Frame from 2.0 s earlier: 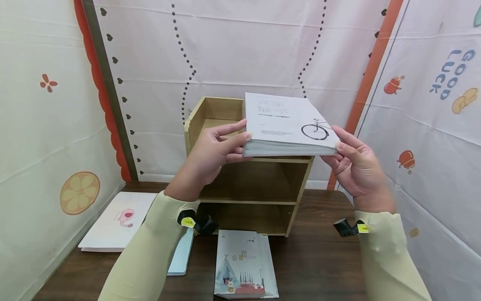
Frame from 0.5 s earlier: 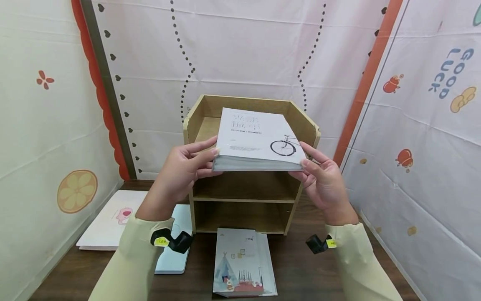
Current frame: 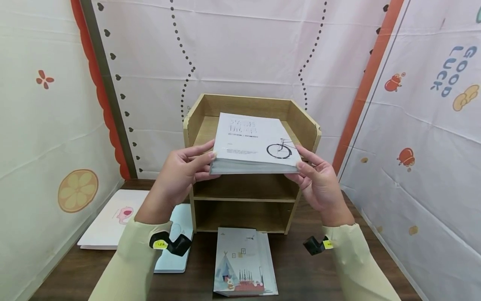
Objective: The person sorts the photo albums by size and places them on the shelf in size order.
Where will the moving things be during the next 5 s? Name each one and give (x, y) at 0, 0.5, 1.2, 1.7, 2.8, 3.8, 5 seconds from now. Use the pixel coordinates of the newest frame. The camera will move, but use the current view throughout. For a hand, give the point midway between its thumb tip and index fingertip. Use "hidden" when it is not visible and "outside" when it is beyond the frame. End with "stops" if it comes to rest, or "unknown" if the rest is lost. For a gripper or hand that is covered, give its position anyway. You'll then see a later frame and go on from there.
stack of white bicycle-cover albums: (254, 142) (252, 144) (253, 143) (252, 140) (252, 135) stops
right hand: (292, 152) (289, 155) (290, 158) (288, 155) (287, 149) (287, 148) (278, 156)

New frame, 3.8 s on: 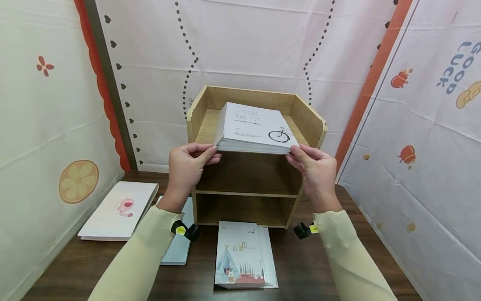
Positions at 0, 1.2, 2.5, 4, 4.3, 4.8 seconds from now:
left hand: (213, 147) (212, 148) (204, 175) (186, 219) (179, 222) (168, 229)
right hand: (293, 144) (284, 152) (262, 177) (226, 214) (220, 219) (211, 227)

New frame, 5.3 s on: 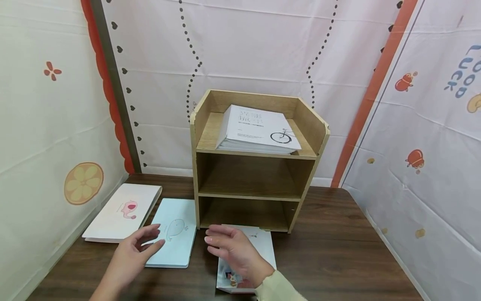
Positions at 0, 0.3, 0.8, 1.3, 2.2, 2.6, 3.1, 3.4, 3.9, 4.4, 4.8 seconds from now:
left hand: (160, 233) (150, 234) (147, 239) (147, 239) (144, 239) stops
right hand: (206, 235) (201, 237) (191, 245) (188, 241) (187, 239) (187, 241) (186, 241) (187, 241) (184, 241) (183, 238) (182, 234)

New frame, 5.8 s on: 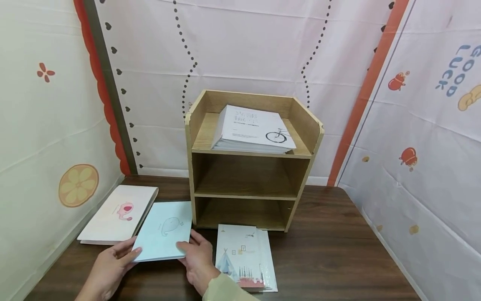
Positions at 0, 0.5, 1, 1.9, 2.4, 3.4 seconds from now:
light blue whale album: (164, 230) (162, 229) (160, 227) (156, 231) stops
left hand: (136, 244) (135, 243) (133, 240) (125, 245) (121, 251) (119, 251)

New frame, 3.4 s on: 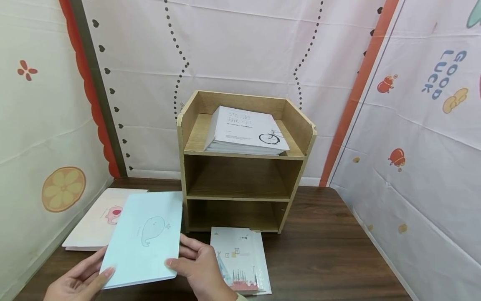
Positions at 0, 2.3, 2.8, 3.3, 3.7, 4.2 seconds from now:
light blue whale album: (144, 237) (138, 246) (141, 248) (153, 244) (160, 244) (167, 241)
right hand: (167, 249) (166, 261) (168, 264) (179, 260) (185, 260) (193, 259)

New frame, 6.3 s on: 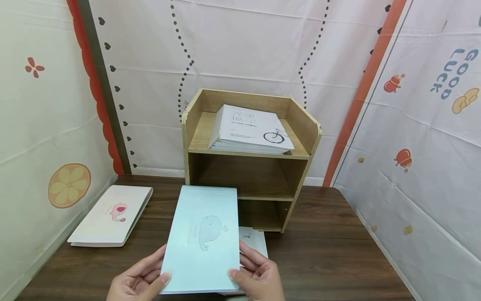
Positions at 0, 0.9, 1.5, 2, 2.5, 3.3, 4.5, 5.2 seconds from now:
light blue whale album: (204, 237) (214, 235) (215, 232) (214, 229) (213, 227) (214, 222) (214, 215) (216, 212)
left hand: (164, 260) (176, 258) (180, 251) (180, 248) (179, 247) (179, 241) (181, 233) (183, 229)
right hand: (229, 258) (240, 257) (240, 252) (240, 249) (238, 246) (237, 238) (237, 231) (237, 228)

